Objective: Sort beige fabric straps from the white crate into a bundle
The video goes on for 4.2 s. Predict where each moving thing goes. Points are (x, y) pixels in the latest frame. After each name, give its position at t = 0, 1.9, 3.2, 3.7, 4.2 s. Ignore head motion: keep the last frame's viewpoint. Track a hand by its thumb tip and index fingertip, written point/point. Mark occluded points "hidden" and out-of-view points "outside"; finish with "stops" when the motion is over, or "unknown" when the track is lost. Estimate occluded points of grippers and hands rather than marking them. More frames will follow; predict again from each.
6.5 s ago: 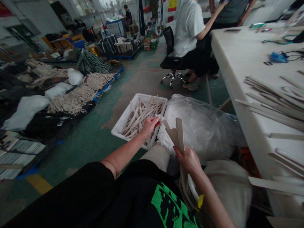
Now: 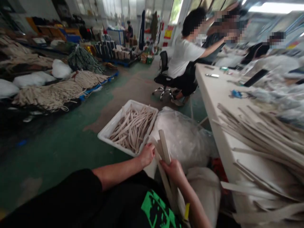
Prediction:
bundle of beige straps: (166, 160) hidden hidden hidden (180, 149)
single beige strap: (158, 154) hidden hidden hidden (174, 146)
clear plastic sleeve: (152, 142) hidden hidden hidden (173, 148)

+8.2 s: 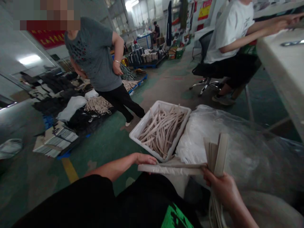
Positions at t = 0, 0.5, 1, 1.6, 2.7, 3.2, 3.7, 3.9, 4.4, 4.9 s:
bundle of beige straps: (216, 170) (214, 163) (213, 157) (216, 174) (213, 171) (218, 171) (207, 172) stops
single beige strap: (173, 169) (144, 147) (140, 146) hidden hidden hidden hidden hidden hidden hidden
clear plastic sleeve: (171, 169) (144, 147) (140, 146) hidden hidden hidden hidden hidden hidden hidden
left hand: (158, 171)/(158, 173) (145, 143)/(147, 148) (142, 131)/(145, 124) (158, 128)/(156, 125) (174, 155)/(172, 158) unknown

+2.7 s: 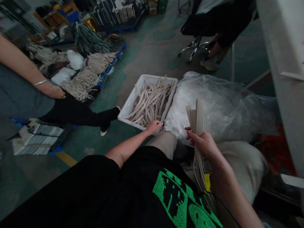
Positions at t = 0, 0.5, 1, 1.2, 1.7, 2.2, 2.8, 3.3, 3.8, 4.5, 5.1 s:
bundle of beige straps: (198, 132) (202, 131) (192, 134) (193, 134) (193, 133) (193, 133) (192, 132) stops

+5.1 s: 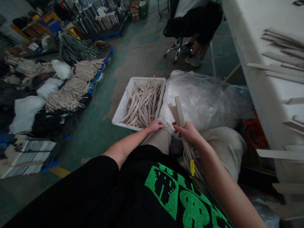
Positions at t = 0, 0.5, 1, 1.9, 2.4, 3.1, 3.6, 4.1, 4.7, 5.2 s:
bundle of beige straps: (181, 124) (182, 124) (182, 126) (182, 129) (183, 128) (180, 129) (172, 129) (168, 129) stops
clear plastic sleeve: hidden (155, 125) (157, 142) (166, 135) (165, 138) (93, 95) (144, 109) (149, 113) (148, 115) (145, 120)
left hand: (165, 127)/(162, 128) (151, 128)/(151, 128) (154, 145)/(160, 146) (167, 136)/(167, 136) (168, 148)/(162, 148) (62, 48)/(70, 58) (141, 103)/(142, 109) (148, 110)/(149, 115) (150, 113)/(149, 117) (149, 121)/(148, 123)

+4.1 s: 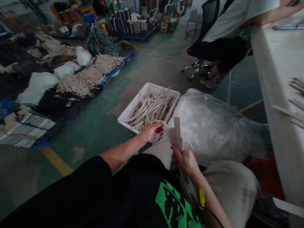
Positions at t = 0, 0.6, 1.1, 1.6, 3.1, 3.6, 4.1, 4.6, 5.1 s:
bundle of beige straps: (178, 146) (176, 146) (179, 148) (179, 153) (172, 150) (169, 149) (169, 148) (172, 150) (175, 148)
clear plastic sleeve: (162, 124) (161, 126) (156, 129) (146, 129) (146, 132) (150, 131) (156, 138) (155, 134) (156, 134)
left hand: (163, 121)/(161, 125) (163, 124)/(161, 127) (161, 132)/(158, 133) (160, 138)/(158, 140) (159, 143)/(154, 143) (159, 145)/(156, 144) (162, 145)/(157, 144) (161, 140)/(157, 140) (163, 142)/(159, 141)
right hand: (173, 146)/(174, 156) (171, 147)/(174, 155) (171, 147)/(170, 158) (168, 153)/(170, 161) (164, 150)/(169, 156) (164, 151)/(169, 158) (163, 149)/(166, 154) (165, 150)/(169, 155) (168, 149)/(171, 154)

